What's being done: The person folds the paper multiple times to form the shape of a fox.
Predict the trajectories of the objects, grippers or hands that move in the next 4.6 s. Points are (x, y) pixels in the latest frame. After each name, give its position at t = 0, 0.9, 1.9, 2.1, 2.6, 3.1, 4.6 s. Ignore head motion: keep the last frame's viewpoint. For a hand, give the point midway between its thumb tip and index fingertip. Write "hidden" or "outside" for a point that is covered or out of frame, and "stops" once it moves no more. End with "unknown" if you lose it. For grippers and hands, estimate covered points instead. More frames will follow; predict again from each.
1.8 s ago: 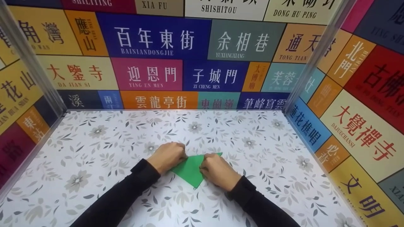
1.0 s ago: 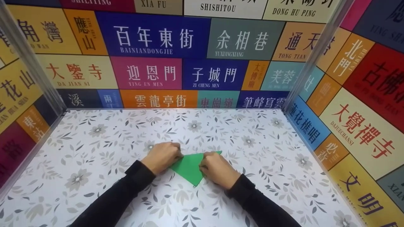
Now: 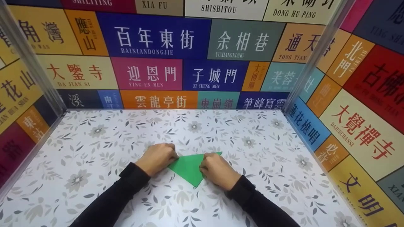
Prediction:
left hand: (182, 156) (175, 156) (168, 157) (166, 157) (160, 158) (160, 158) (190, 158)

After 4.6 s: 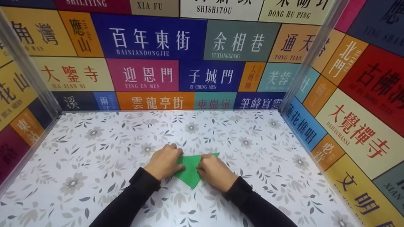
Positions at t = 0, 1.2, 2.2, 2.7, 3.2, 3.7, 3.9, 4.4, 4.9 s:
green origami paper: (190, 168) (189, 168) (192, 156) (191, 151) (193, 154) (190, 155) (189, 155) (186, 151) (187, 152)
left hand: (187, 159) (188, 157) (190, 146) (192, 143) (195, 145) (194, 145) (194, 145) (187, 141) (187, 141)
right hand: (203, 168) (202, 168) (203, 144) (201, 143) (200, 145) (198, 145) (197, 145) (204, 142) (205, 141)

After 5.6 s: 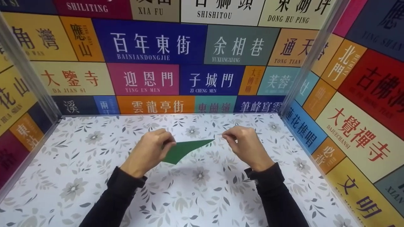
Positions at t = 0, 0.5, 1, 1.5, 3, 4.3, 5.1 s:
green origami paper: (179, 150) (185, 155) (189, 157) (191, 160) (197, 153) (205, 149) (202, 151)
left hand: (179, 142) (186, 146) (190, 148) (194, 150) (184, 144) (166, 134) (181, 141)
right hand: (226, 134) (211, 138) (201, 148) (200, 150) (210, 145) (219, 140) (216, 143)

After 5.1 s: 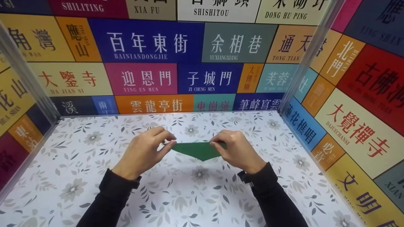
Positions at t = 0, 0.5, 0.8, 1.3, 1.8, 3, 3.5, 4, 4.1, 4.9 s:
green origami paper: (200, 150) (198, 154) (197, 157) (195, 160) (192, 162) (188, 173) (190, 174) stops
left hand: (179, 140) (185, 145) (188, 148) (187, 147) (184, 146) (180, 158) (181, 160) (181, 161) (181, 161) (185, 160)
right hand: (214, 141) (211, 144) (209, 146) (207, 147) (209, 145) (203, 156) stops

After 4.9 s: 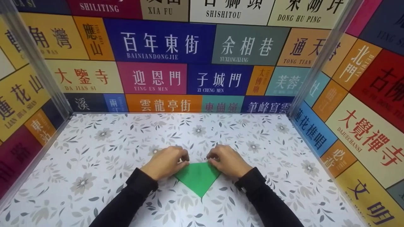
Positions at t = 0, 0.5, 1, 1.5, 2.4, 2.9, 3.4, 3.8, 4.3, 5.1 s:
left hand: (192, 160) (195, 166) (188, 173) stops
right hand: (212, 157) (213, 156) (215, 167) (211, 178) (206, 190) (205, 191) (203, 189) (204, 187) (202, 184) (204, 174)

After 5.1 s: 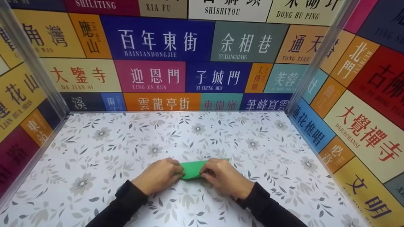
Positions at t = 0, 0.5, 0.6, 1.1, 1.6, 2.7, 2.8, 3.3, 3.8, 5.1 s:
left hand: (187, 173) (187, 172) (187, 172) (187, 171) (185, 171) (185, 171) (186, 171) (186, 171) (186, 171) (198, 169)
right hand: (205, 172) (204, 161) (203, 160) stops

